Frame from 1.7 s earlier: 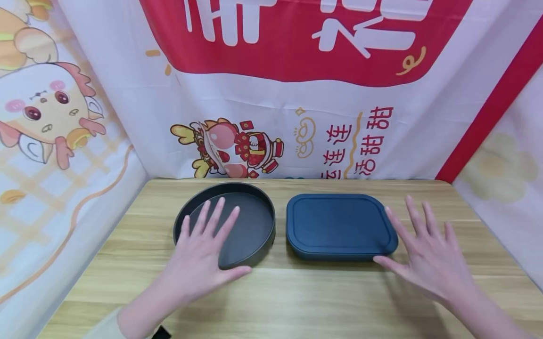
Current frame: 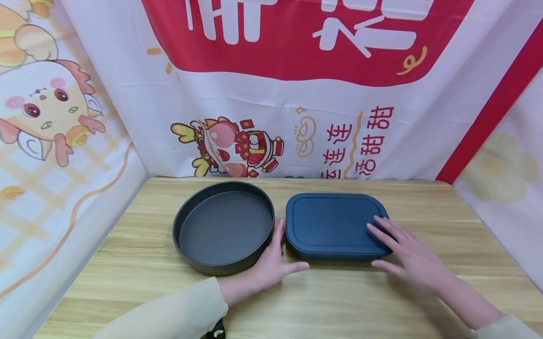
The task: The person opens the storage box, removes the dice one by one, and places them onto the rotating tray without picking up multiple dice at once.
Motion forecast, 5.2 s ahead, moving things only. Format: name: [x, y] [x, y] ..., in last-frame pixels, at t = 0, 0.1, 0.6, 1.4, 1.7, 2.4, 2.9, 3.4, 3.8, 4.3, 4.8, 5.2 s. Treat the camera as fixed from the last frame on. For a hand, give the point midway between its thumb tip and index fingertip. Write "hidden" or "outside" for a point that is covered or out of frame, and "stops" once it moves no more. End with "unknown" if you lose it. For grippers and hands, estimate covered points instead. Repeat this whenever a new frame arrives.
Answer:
dark blue box lid: [339, 222] [339, 222] [339, 222] [339, 222] [339, 221] [340, 219] [340, 217] [353, 206] [358, 198] [378, 198] [399, 209] [415, 213]
right hand: [365, 244] [364, 244] [365, 252] [364, 253] [366, 252] [369, 247] [371, 241] [375, 227] [388, 213] [400, 210] [418, 202] [441, 203]

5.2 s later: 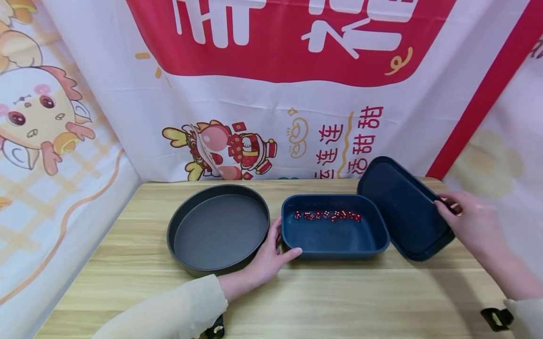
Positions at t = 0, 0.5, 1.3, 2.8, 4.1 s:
dark blue box lid: [406, 209] [414, 224] [411, 234] stops
right hand: [431, 199] [449, 229] [445, 245] [395, 214] [313, 217]

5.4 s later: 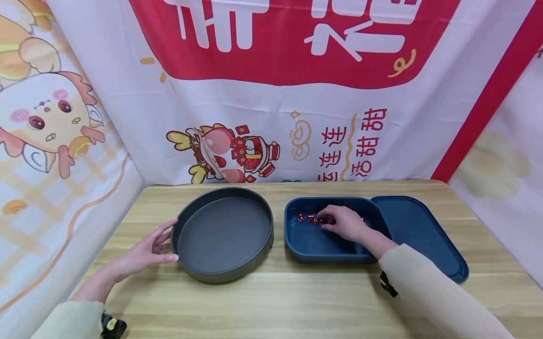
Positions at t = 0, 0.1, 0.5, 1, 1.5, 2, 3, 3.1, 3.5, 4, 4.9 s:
red die: [322, 220] [321, 221] [321, 222] [316, 218] [286, 214] [244, 216] [213, 239] stops
right hand: [314, 222] [314, 224] [314, 225] [311, 220] [278, 216] [238, 218] [209, 239] [209, 239] [208, 236] [226, 224] [299, 219]

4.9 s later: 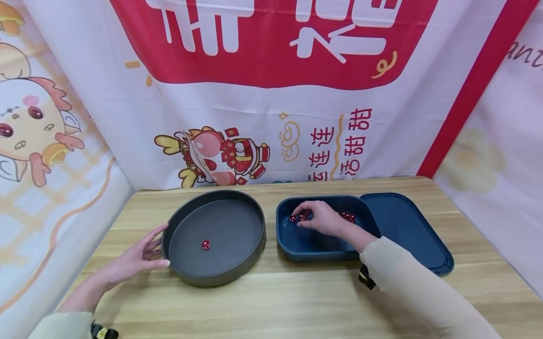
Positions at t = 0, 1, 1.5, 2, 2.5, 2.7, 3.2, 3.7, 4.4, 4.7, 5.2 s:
red die: [293, 218] [289, 226] [290, 228] [283, 221] [256, 226] [240, 230] [217, 233] [216, 239] [218, 245] stops
right hand: [290, 219] [285, 227] [285, 228] [278, 221] [251, 227] [235, 231] [212, 234] [212, 239] [210, 234] [218, 232] [259, 224]

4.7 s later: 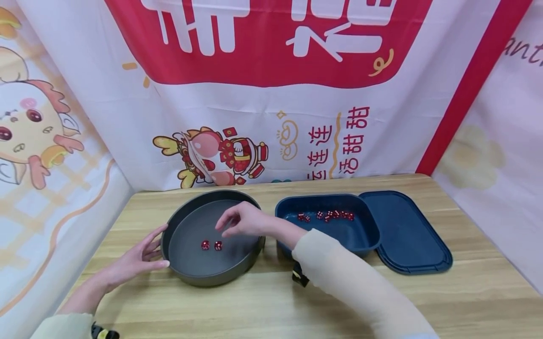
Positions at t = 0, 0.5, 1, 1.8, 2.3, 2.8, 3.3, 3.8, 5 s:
red die: [307, 219] [307, 219] [307, 219] [307, 219] [306, 221] [307, 224] [297, 218] [269, 218] [214, 229]
right hand: [217, 232] [258, 224] [293, 216] [307, 218] [302, 222] [302, 225] [291, 219] [264, 219] [209, 228]

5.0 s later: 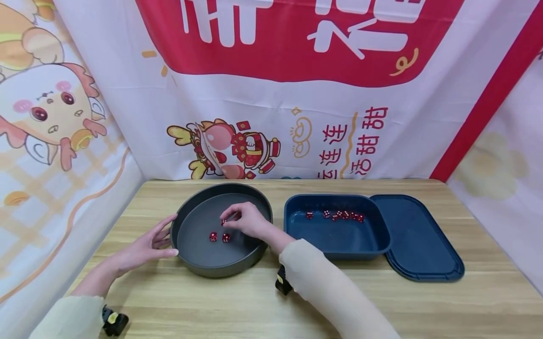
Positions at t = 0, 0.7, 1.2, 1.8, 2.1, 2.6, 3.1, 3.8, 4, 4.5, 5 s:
red die: [309, 215] [309, 215] [309, 215] [309, 215] [309, 215] [309, 215] [309, 215] [312, 219] [311, 222] [311, 217] [295, 216]
right hand: [219, 221] [217, 224] [217, 220] [247, 218] [272, 218] [306, 215] [307, 216] [307, 220] [307, 221] [306, 217] [290, 215]

